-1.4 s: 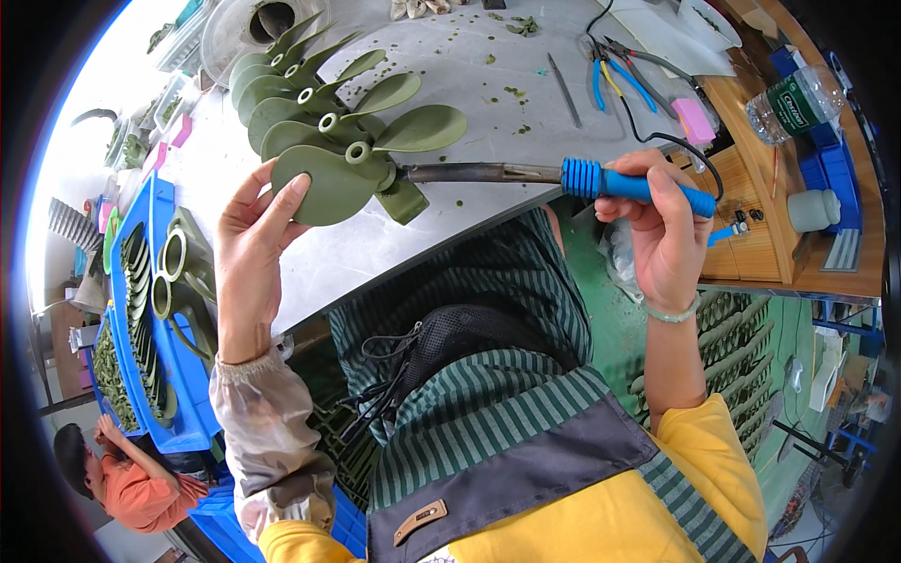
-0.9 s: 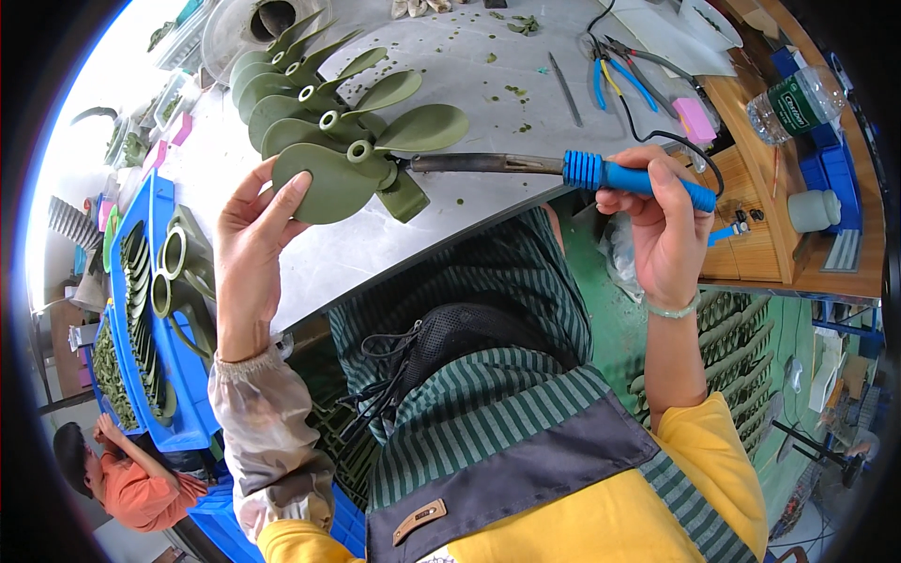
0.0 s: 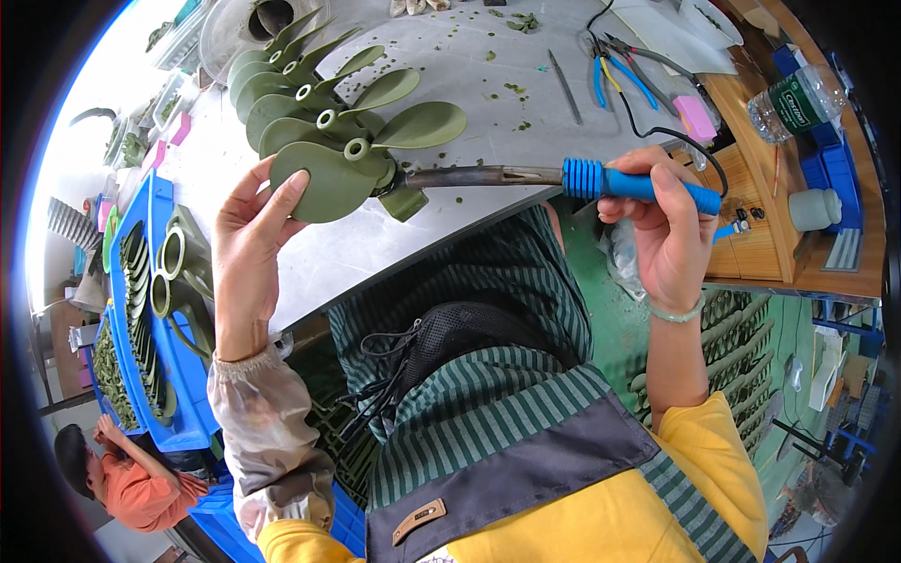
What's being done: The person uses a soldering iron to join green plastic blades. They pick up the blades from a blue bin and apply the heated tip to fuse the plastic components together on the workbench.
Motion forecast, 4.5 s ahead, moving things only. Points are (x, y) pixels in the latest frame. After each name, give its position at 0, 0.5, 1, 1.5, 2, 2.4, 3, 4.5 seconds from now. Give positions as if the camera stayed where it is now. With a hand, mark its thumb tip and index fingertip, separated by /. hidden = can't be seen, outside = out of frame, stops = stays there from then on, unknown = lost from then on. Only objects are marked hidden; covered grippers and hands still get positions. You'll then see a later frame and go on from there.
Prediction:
blue-handled soldering iron: (559, 177) (558, 160) (555, 172) (561, 165) (603, 161) (618, 161) outside outside
green plastic multi-blade assembly: (331, 124) (331, 124) (331, 124) (330, 124) (330, 125) (327, 128) (334, 141) (311, 110)
right hand: (661, 167)/(627, 170) (661, 158)/(622, 154) (660, 163)/(625, 163) (663, 161)/(628, 160) (703, 164)/(667, 157) (720, 166)/(683, 157) (682, 15)/(659, 10) (622, 60)/(600, 67)

